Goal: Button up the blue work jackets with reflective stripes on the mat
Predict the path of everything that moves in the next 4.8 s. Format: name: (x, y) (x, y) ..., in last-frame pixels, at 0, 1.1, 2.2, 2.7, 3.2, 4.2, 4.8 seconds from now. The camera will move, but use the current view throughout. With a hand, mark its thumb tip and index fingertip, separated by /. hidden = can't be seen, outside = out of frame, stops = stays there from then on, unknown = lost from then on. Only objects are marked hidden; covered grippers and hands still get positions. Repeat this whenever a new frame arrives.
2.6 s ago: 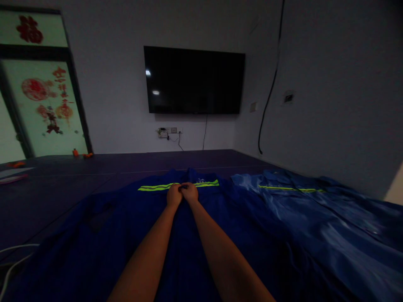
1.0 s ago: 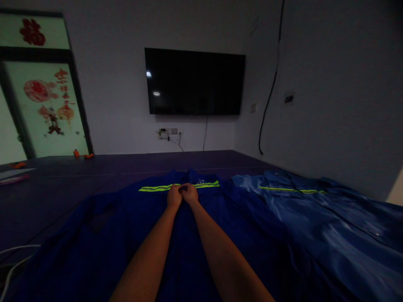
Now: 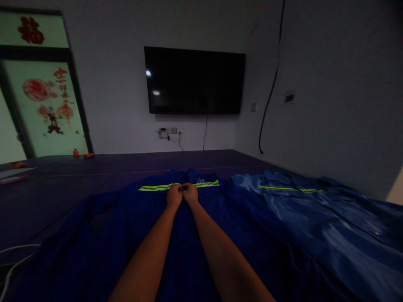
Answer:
left hand: (180, 189)/(183, 190) (178, 194)/(181, 192) (181, 212)/(184, 211) (179, 210)/(181, 213) stops
right hand: (184, 191)/(181, 187) (188, 190)/(188, 182) (185, 212)/(180, 209) stops

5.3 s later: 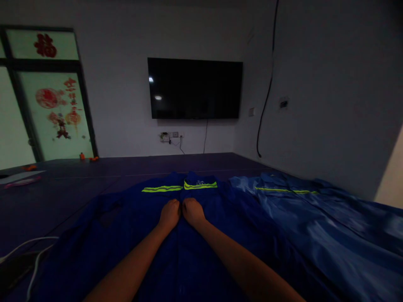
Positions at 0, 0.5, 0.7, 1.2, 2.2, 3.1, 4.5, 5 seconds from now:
left hand: (178, 207)/(180, 210) (177, 207)/(179, 211) (178, 206)/(179, 211) (179, 206)/(179, 210) (180, 209)/(183, 211) (181, 211)/(185, 197) stops

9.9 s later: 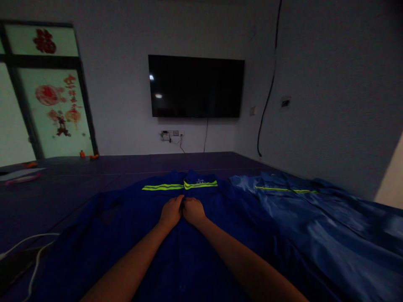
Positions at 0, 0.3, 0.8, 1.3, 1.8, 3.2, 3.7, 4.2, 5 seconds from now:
left hand: (180, 206)/(184, 196) (180, 206)/(184, 196) (180, 206)/(184, 196) (179, 207)/(184, 196) (180, 206)/(184, 196) (179, 208)/(186, 199) (179, 208)/(186, 199) (180, 206)/(185, 197) (181, 206)/(180, 209)

